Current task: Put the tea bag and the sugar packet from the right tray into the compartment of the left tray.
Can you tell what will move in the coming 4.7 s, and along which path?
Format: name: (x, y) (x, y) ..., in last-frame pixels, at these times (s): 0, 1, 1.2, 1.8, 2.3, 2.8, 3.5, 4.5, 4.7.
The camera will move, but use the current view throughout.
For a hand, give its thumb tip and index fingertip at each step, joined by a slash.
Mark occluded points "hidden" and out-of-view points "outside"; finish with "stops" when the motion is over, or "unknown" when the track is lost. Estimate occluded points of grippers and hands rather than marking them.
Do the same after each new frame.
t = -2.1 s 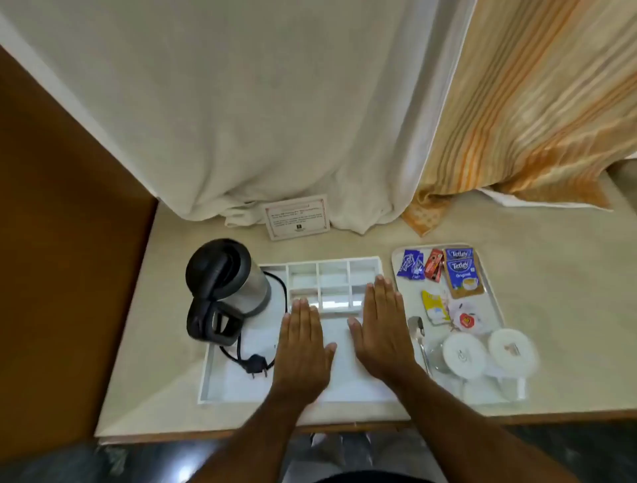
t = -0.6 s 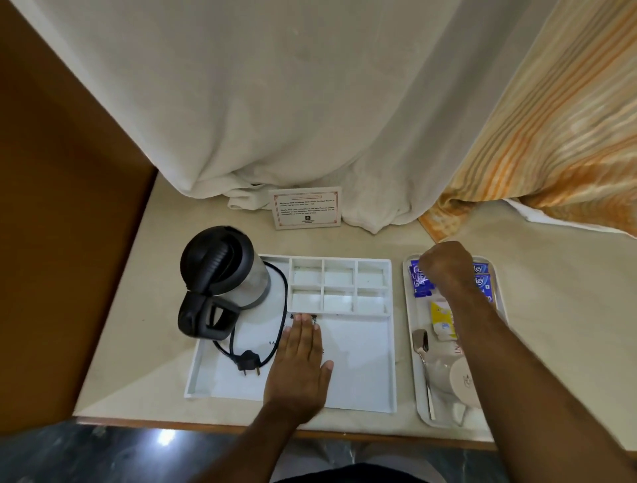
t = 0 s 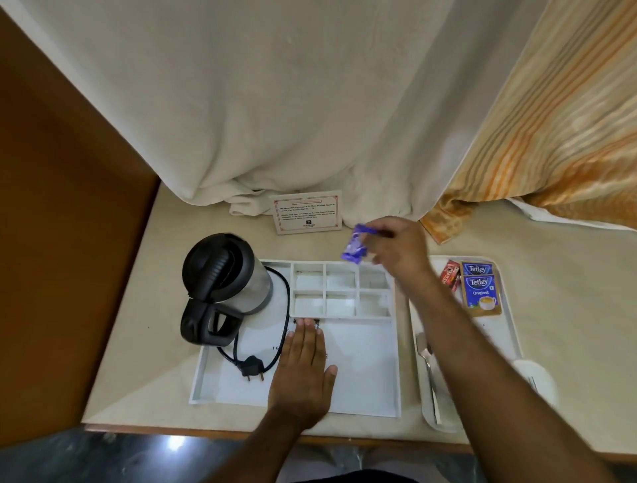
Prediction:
small blue sachets: (356, 245) (311, 275) stops
red coffee sachets: (450, 274) (450, 274) (434, 270) (343, 273) stops
Tetley tea bags: (480, 289) (480, 289) (480, 289) (480, 289) (480, 289) (482, 291) (379, 266) (373, 271) (374, 267)
right hand: (360, 238)/(361, 230) (431, 280)/(435, 275) (420, 277)/(440, 265) (340, 270)/(342, 259) (478, 297)/(463, 266) (494, 310)/(467, 273) (384, 269)/(378, 259) (363, 277)/(373, 252) (375, 276)/(373, 256)

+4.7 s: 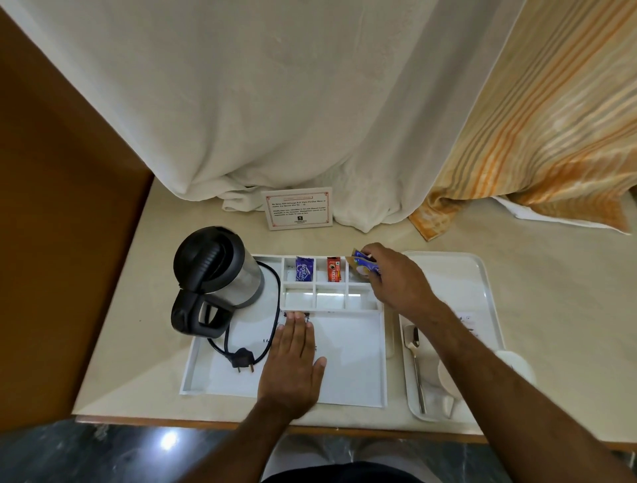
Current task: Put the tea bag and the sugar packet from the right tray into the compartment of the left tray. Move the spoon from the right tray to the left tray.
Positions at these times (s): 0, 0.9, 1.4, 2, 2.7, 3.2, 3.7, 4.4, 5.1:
yellow sachet: (435, 314) (435, 314) (435, 314) (420, 310) (293, 296) stops
white sugar packet with red logo: (467, 324) (467, 324) (467, 324) (467, 324) (467, 324) (458, 327) (398, 292) (331, 297) (331, 297)
metal spoon: (416, 367) (416, 367) (416, 367) (416, 367) (416, 367) (416, 367) (416, 367) (416, 367) (379, 354)
right hand: (365, 271)/(363, 252) (363, 275)/(357, 243) (419, 297)/(416, 266) (424, 314)/(430, 307) (305, 290)/(300, 278) (458, 337)/(453, 306) (388, 299)/(394, 292) (395, 299)/(397, 277) (384, 319)/(382, 318)

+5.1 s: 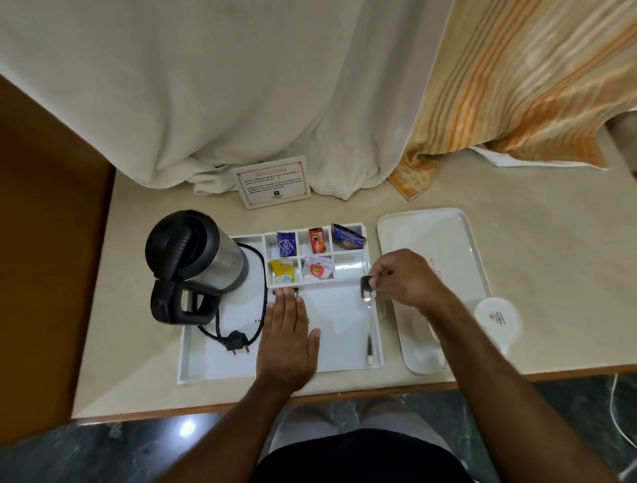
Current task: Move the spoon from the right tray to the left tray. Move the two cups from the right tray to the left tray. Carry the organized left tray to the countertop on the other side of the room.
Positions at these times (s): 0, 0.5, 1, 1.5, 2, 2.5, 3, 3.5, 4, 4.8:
small blue sachets: (287, 244) (287, 244) (287, 244) (287, 244) (287, 244) (287, 244) (287, 244) (247, 250) (17, 454) outside
red coffee sachets: (317, 240) (317, 240) (317, 240) (317, 240) (317, 240) (317, 240) (317, 240) (282, 236) (56, 403) outside
Tetley tea bags: (348, 237) (348, 237) (348, 237) (348, 237) (348, 237) (348, 237) (348, 237) (319, 223) (82, 366) outside
yellow sachet: (283, 269) (283, 269) (283, 269) (283, 269) (283, 269) (283, 269) (283, 269) (249, 284) outside outside
white sugar packet with red logo: (317, 268) (317, 268) (317, 268) (317, 268) (317, 268) (317, 268) (317, 268) (293, 270) (108, 426) outside
metal spoon: (368, 318) (355, 324) (360, 315) (360, 315) (360, 315) (360, 315) (360, 315) (364, 321) (239, 415) outside
white cup with grey stamp: (443, 325) (443, 325) (443, 325) (431, 325) (295, 316) (290, 319) (290, 319) (276, 337) outside outside
white cup with red stamp: (496, 322) (496, 322) (496, 322) (497, 318) (339, 312) (337, 316) (337, 316) (333, 317) (194, 439) outside
white compartment tray: (280, 301) (280, 301) (280, 301) (280, 301) (280, 301) (280, 301) (277, 306) (258, 334) outside outside
steel and black electric kettle: (194, 260) (194, 260) (194, 260) (194, 260) (194, 260) (194, 260) (194, 260) (136, 297) outside outside
left hand: (316, 328)/(297, 295) (316, 331)/(295, 298) (443, 346)/(397, 286) (448, 348)/(419, 292) (314, 339)/(295, 298) (197, 357)/(191, 373) (188, 319)/(184, 324) (143, 371)/(134, 390) outside outside
right hand: (372, 284)/(369, 283) (356, 285)/(362, 276) (479, 340)/(490, 292) (461, 339)/(496, 288) (318, 338)/(342, 283) (376, 300)/(388, 284) (368, 287)/(374, 292) (364, 274)/(364, 261) (212, 348)/(222, 335) outside

